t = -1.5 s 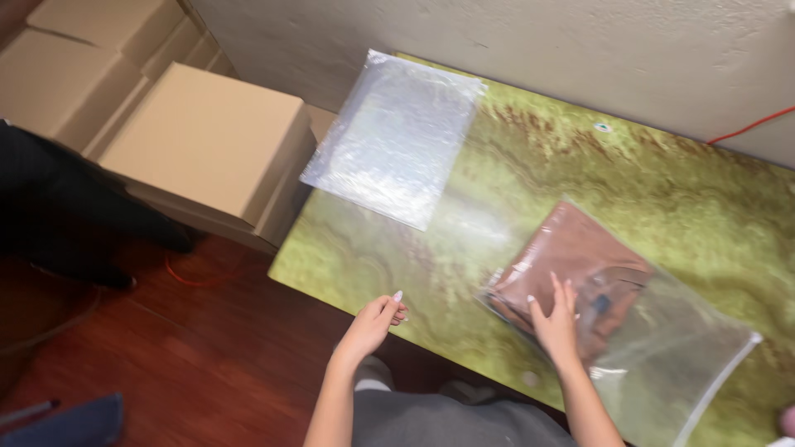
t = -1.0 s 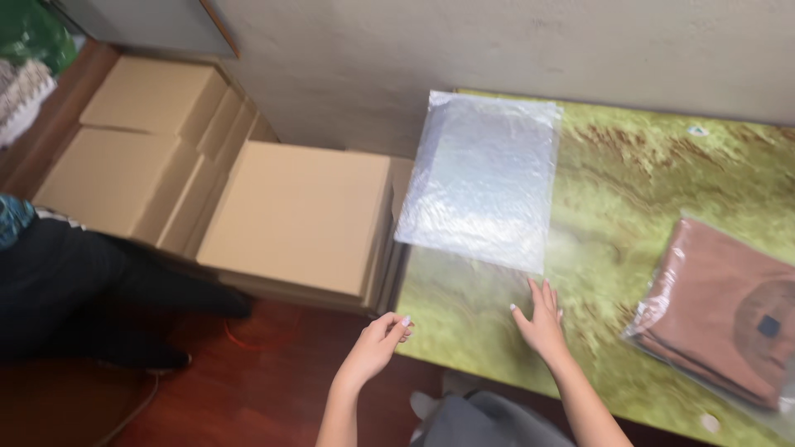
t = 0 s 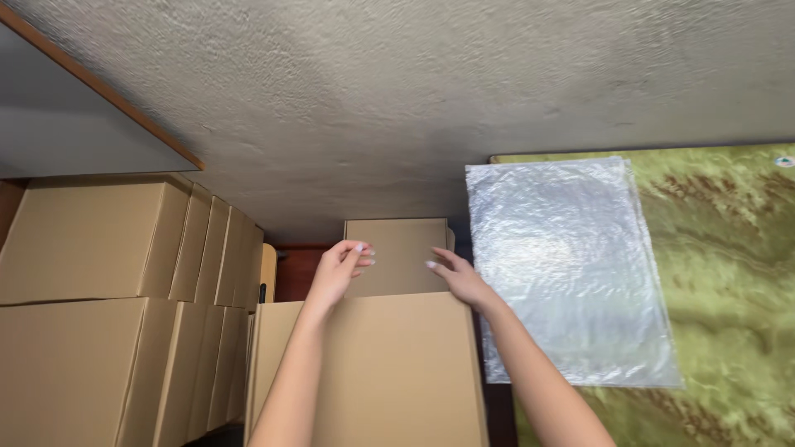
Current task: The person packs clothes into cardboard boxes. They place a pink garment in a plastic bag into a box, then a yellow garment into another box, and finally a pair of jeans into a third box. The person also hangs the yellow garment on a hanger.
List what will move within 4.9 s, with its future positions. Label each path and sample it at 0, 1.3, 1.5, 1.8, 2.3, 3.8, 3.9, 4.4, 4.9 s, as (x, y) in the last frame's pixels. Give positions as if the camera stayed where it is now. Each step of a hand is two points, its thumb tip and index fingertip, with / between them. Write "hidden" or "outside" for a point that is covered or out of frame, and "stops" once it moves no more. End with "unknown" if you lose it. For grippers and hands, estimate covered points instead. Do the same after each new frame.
brown cardboard mailer box: (396, 257) (431, 225) (456, 222) (480, 222) (452, 246) outside outside (681, 344) (751, 326)
left hand: (361, 247)/(370, 247) (368, 222)/(352, 222) (390, 239)/(372, 226) (409, 226)/(392, 216) (377, 204)/(362, 229) (617, 440)/(614, 429) outside (644, 433)/(641, 416) outside/(729, 422)
right hand: (427, 262)/(430, 245) (479, 236)/(502, 258) (515, 251)/(536, 273) (554, 261)/(557, 285) (551, 266)/(527, 307) outside outside outside outside

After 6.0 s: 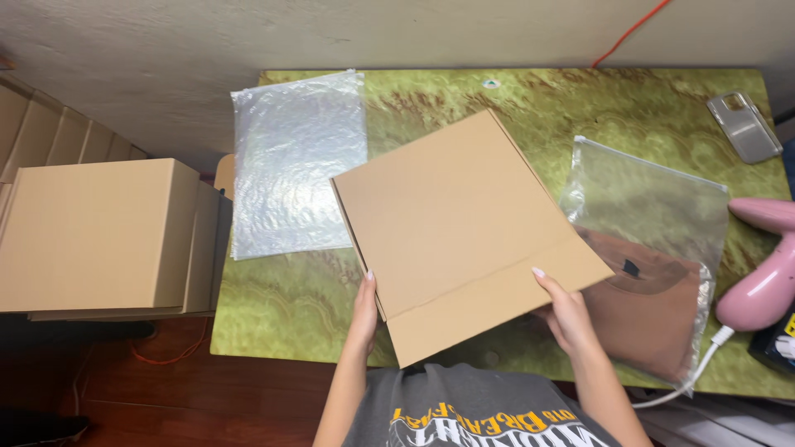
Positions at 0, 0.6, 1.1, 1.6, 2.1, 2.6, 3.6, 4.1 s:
pink garment in clear plastic bag: (640, 279) (640, 279) (640, 279) (633, 275) (672, 267) (769, 242) (496, 265) (464, 267)
brown cardboard mailer box: (460, 230) (445, 202) (436, 187) stops
left hand: (376, 267)/(375, 262) (330, 164)/(324, 149) (331, 62)/(331, 26) (504, 257)/(517, 231) (535, 299)/(537, 269) (557, 233)/(507, 163) (394, 283)/(395, 278) (342, 184)/(347, 212)
right hand: (535, 265)/(533, 270) (591, 115)/(569, 104) (651, 316)/(676, 309) (662, 286)/(704, 288) (682, 278)/(683, 282) (791, 322)/outside (592, 269)/(663, 198) (542, 221)/(541, 190)

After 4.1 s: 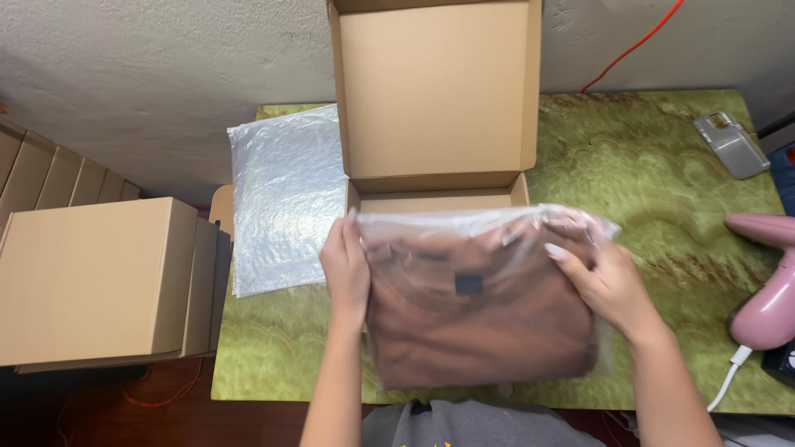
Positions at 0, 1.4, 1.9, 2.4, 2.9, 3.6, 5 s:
pink garment in clear plastic bag: (482, 302) (444, 231) (444, 231) hidden hidden hidden hidden
brown cardboard mailer box: (437, 192) (437, 192) (457, 196) (467, 240) (467, 255) (460, 256) (461, 226)
left hand: (350, 218)/(355, 246) (320, 121)/(317, 149) (348, 110)/(364, 105) (351, 252)/(366, 243) (350, 306)/(360, 310) (373, 308)/(371, 314) (392, 303)/(382, 289)
right hand: (554, 250)/(550, 217) (571, 111)/(565, 119) (590, 89)/(553, 83) (598, 243)/(573, 249) (570, 295)/(565, 322) (561, 298)/(563, 310) (525, 302)/(548, 280)

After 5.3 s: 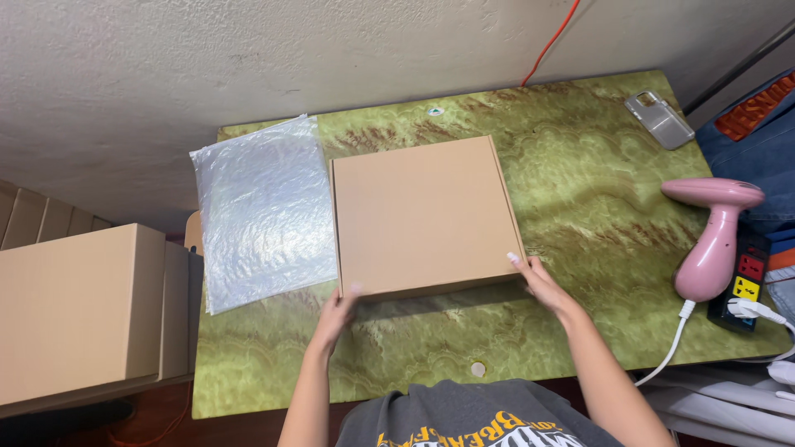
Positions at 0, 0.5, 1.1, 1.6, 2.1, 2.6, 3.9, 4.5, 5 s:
brown cardboard mailer box: (425, 217) (440, 240) (225, 269) (128, 284) (97, 283) (57, 300) (224, 228) (287, 176) (296, 171)
left hand: (361, 286)/(352, 282) (350, 305)/(350, 292) (89, 399)/(111, 370) outside/(13, 382) outside/(1, 359) outside outside/(31, 224) (196, 188)/(201, 182) (16, 268)/outside
right hand: (517, 261)/(521, 269) (540, 274)/(523, 273) (341, 295)/(338, 274) (204, 306)/(221, 276) (130, 307)/(167, 278) (96, 315)/(141, 294) (293, 308)/(303, 286) (339, 216)/(380, 225) (136, 323)/(177, 308)

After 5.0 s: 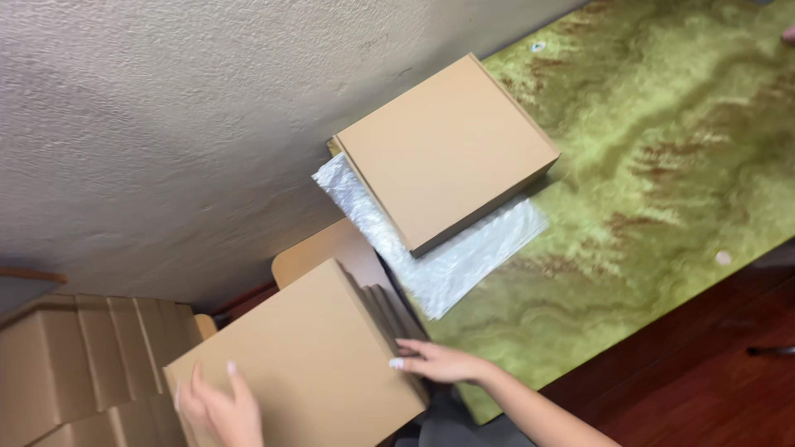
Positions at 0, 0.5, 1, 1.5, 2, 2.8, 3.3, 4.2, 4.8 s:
brown cardboard mailer box: (298, 366) (293, 378) (330, 340) (419, 207) (462, 127) (455, 95) stops
brown cardboard mailer box: hidden hidden (249, 394) (249, 394) (249, 394) (249, 394) (313, 387) (453, 229) (661, 219)
left hand: (235, 363)/(198, 360) outside/(232, 441) (247, 408)/(231, 401) (337, 300)/(311, 281) (418, 203)/(383, 192) (318, 328)/(283, 327) outside/(258, 444) (337, 307)/(349, 297) (500, 286)/(505, 278)
right hand: (396, 362)/(396, 338) (376, 374)/(393, 331) (435, 339)/(439, 294) (530, 170)/(518, 138) (548, 97)/(541, 95) (498, 238)/(500, 214) (392, 363)/(403, 357) (634, 256)/(612, 238) outside/(769, 218)

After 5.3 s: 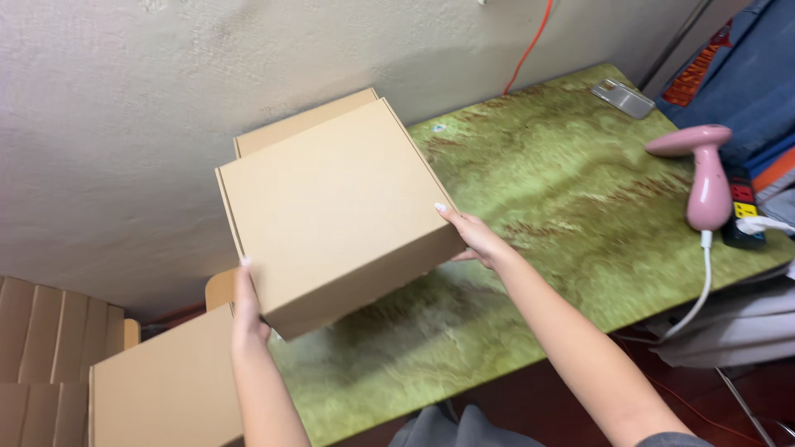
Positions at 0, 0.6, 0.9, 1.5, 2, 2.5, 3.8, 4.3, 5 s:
brown cardboard mailer box: (338, 214) (551, 241) (578, 237) (628, 182) (551, 188) stops
yellow garment in clear plastic bag: hidden hidden hidden hidden (534, 246) (554, 206) (551, 205) (683, 155) (593, 201)
left hand: (255, 259)/(262, 262) (470, 272)/(442, 247) (487, 267)/(465, 252) (476, 228)/(486, 248) (471, 171)/(448, 166) (562, 259)/(544, 217) (509, 254)/(477, 238) (622, 89)/(598, 71) (491, 163)/(470, 154)
right hand: (434, 206)/(445, 213) (675, 268)/(658, 293) (677, 257)/(673, 297) (728, 149)/(700, 172) (567, 224)/(581, 201) (574, 192)/(564, 180) (660, 104)/(655, 104) (651, 123)/(675, 107) (661, 160)/(673, 153)

